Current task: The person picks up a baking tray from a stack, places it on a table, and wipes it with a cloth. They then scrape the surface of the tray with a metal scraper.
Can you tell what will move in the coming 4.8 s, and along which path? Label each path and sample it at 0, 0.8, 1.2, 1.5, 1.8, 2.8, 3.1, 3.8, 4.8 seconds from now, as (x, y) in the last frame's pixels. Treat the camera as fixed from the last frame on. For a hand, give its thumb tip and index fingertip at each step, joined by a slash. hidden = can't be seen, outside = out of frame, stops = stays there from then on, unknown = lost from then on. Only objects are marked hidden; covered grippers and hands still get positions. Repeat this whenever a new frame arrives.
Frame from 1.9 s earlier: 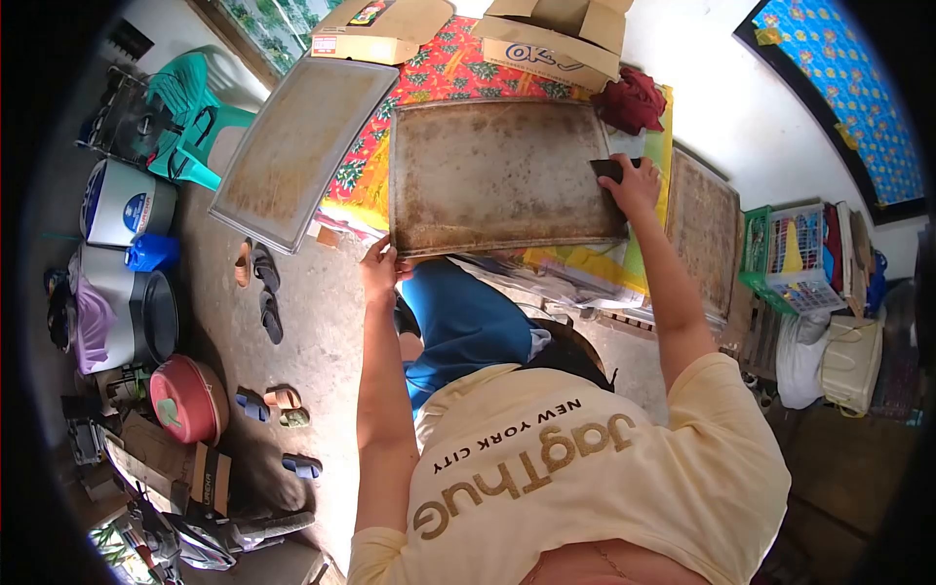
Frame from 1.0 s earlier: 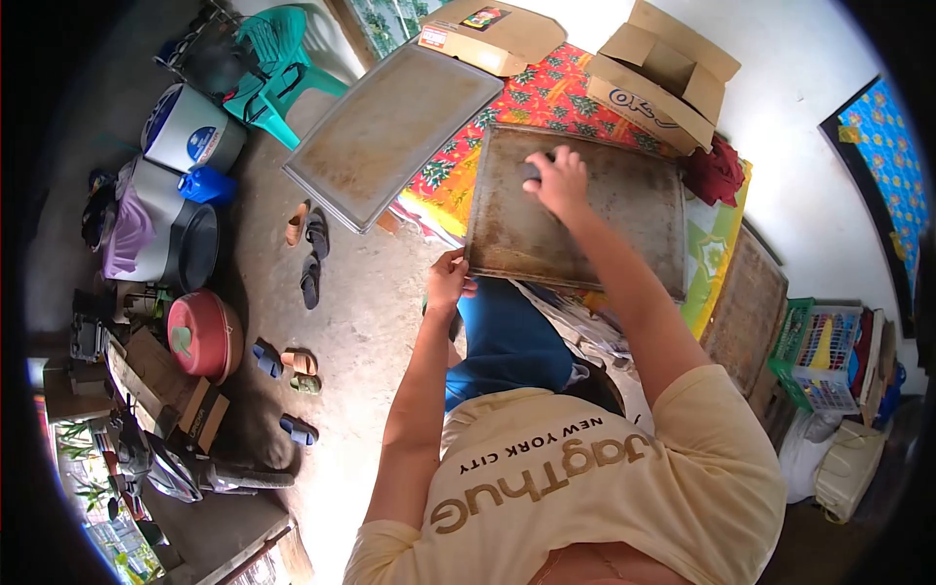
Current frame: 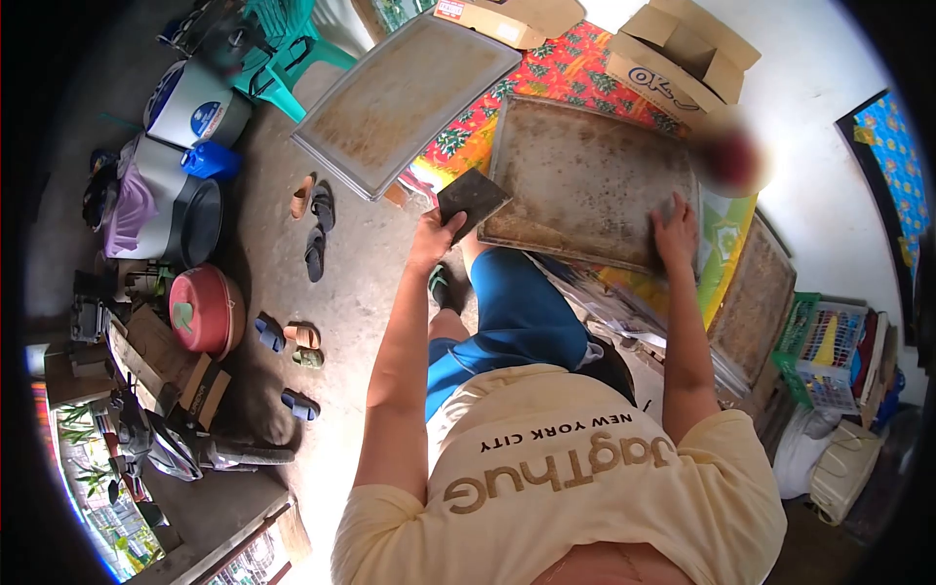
dark metal scraper: (472, 199) (511, 210) (518, 214) (533, 208) (537, 218) (541, 225) (548, 224) (536, 204) (485, 190)
left hand: (464, 214)/(461, 218) (497, 216)/(492, 211) (502, 218)/(488, 220) (518, 221)/(506, 222) (521, 224)/(515, 219) (528, 236)/(525, 228) (532, 236)/(518, 231) (520, 220)/(504, 222) (484, 208)/(466, 228)

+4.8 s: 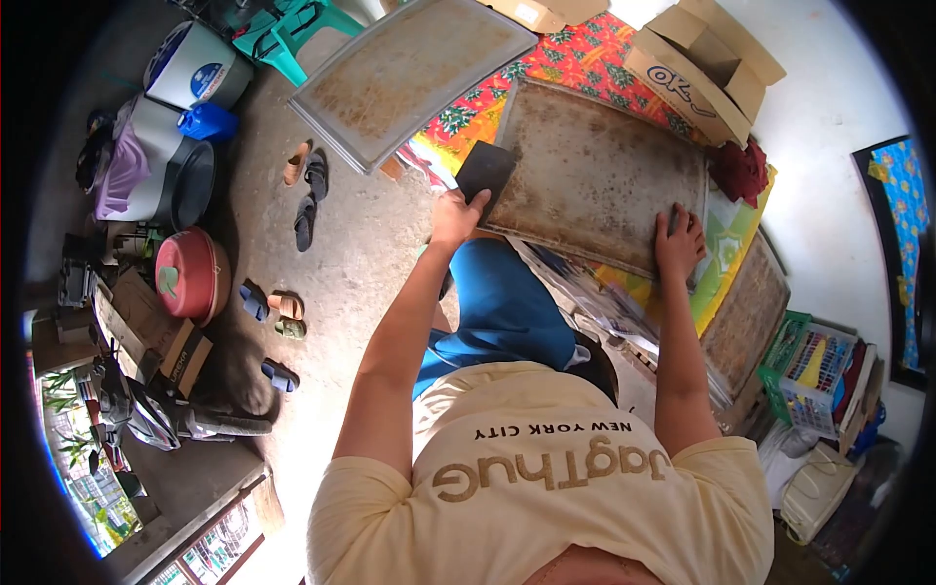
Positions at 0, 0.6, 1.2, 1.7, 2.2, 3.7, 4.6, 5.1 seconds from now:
dark metal scraper: (486, 173) (490, 169) (518, 166) (466, 165) (476, 147) (543, 181) (504, 103) (553, 156)
left hand: (484, 192)/(462, 211) (487, 192)/(466, 207) (516, 188)/(489, 201) (475, 183)/(464, 203) (485, 164)/(468, 185) (532, 201)/(508, 203) (510, 119)/(485, 135) (545, 180)/(518, 184)

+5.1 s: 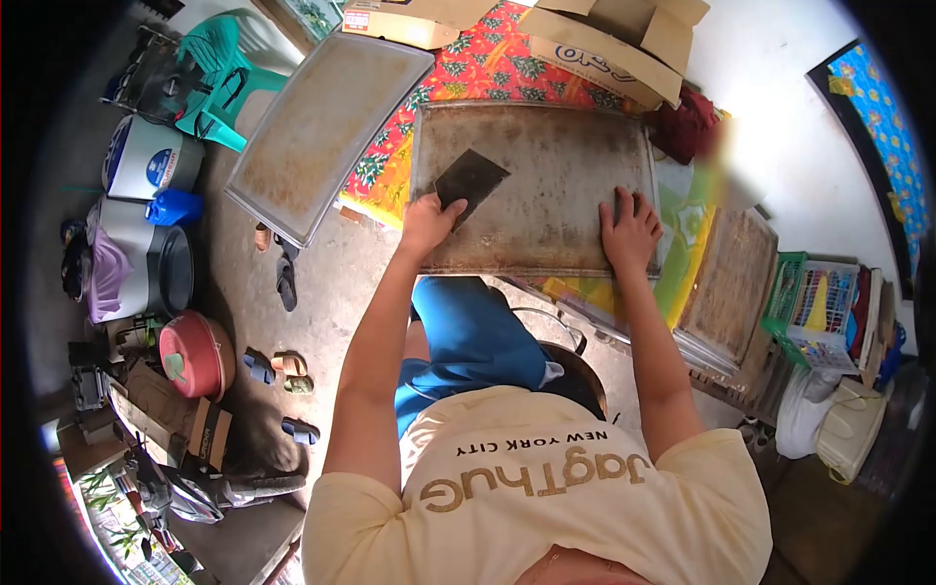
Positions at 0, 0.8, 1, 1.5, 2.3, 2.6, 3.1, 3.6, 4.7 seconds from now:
dark metal scraper: (471, 180) (493, 206) (502, 216) (515, 235) (509, 219) (500, 216) (501, 210) (464, 234) (463, 216)
left hand: (468, 208)/(444, 218) (487, 232)/(460, 239) (492, 239)/(466, 246) (498, 257)/(484, 254) (433, 254)/(397, 233) (417, 253)/(404, 228) (418, 226)/(409, 199) (419, 223)/(415, 204) (415, 235)/(413, 205)
right hand: (606, 207)/(623, 191) (606, 207)/(623, 191) (606, 208)/(623, 190) (606, 207)/(626, 190) (533, 221)/(524, 191) (501, 233)/(515, 187) (500, 229)/(525, 180) (466, 255)/(483, 204) (462, 231)/(482, 183)

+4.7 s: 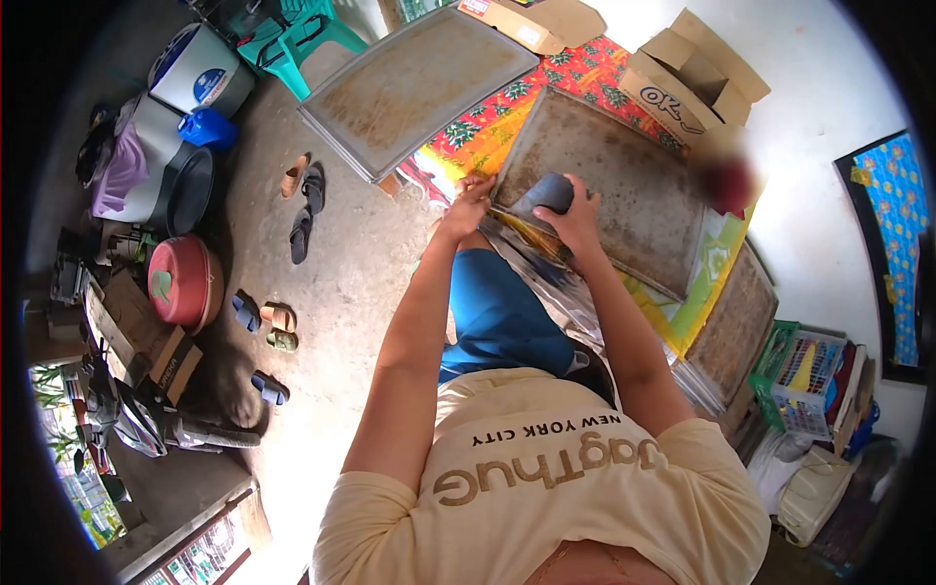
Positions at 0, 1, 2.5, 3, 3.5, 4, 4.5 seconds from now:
dark metal scraper: (544, 196) (547, 189) (526, 183) (527, 186) (572, 187) (601, 215) (612, 230)
right hand: (539, 209)/(569, 173) (544, 202)/(573, 170) (525, 198)/(543, 162) (524, 202)/(543, 165) (565, 203)/(590, 171) (597, 229)/(626, 196) (609, 243)/(634, 210)

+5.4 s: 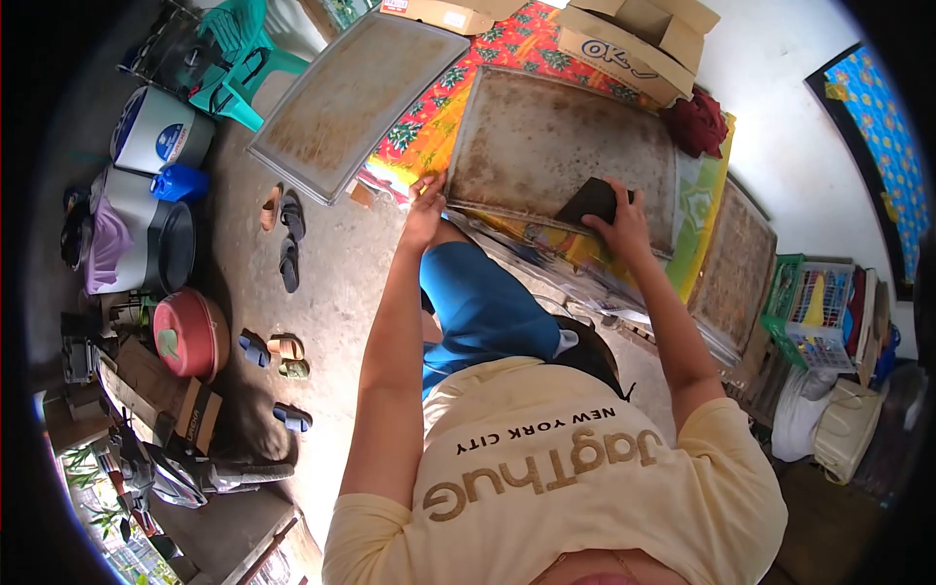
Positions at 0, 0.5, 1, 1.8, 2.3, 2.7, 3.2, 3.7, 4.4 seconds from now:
dark metal scraper: (588, 203) (580, 199) (592, 190) (597, 206) (599, 221) (590, 225) (599, 201) (638, 159) (630, 162)
right hand: (588, 218)/(609, 178) (580, 216)/(597, 175) (591, 204)/(615, 167) (599, 225)/(618, 183) (593, 237)/(627, 205) (591, 236)/(624, 205) (595, 216)/(629, 186) (631, 169)/(664, 150) (628, 174)/(655, 146)

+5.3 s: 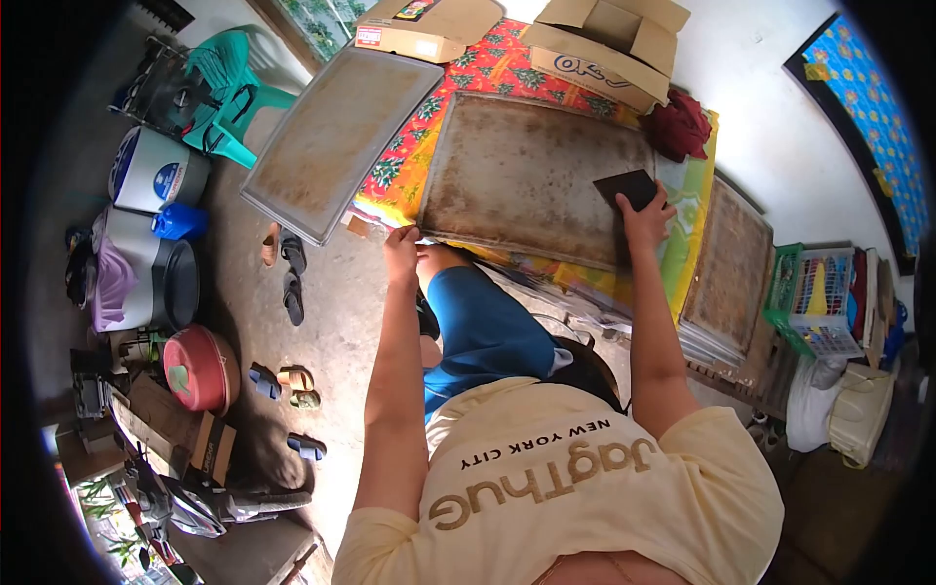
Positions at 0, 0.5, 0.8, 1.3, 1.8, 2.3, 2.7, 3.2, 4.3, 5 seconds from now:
stained metal baking tray: (538, 177) (517, 183) (523, 183) (523, 183) (526, 181) (527, 178) (528, 180) (529, 180) (524, 180) (521, 180)
dark metal scraper: (624, 190) (598, 195) (549, 190) (498, 195) (512, 180) (510, 181) (515, 183) (513, 180) (485, 182) (507, 188)
left hand: (415, 228)/(417, 227) (388, 231)/(373, 224) (493, 221)/(491, 221) (512, 206)/(506, 206) (520, 191)/(512, 195) (518, 195)/(512, 198) (521, 192)/(516, 195) (522, 191)/(518, 194) (473, 195)/(474, 192) (495, 211)/(492, 215)
right hand: (618, 195)/(659, 181) (612, 198)/(633, 183) (577, 187)/(591, 166) (576, 195)/(597, 174) (595, 187)/(605, 172) stops

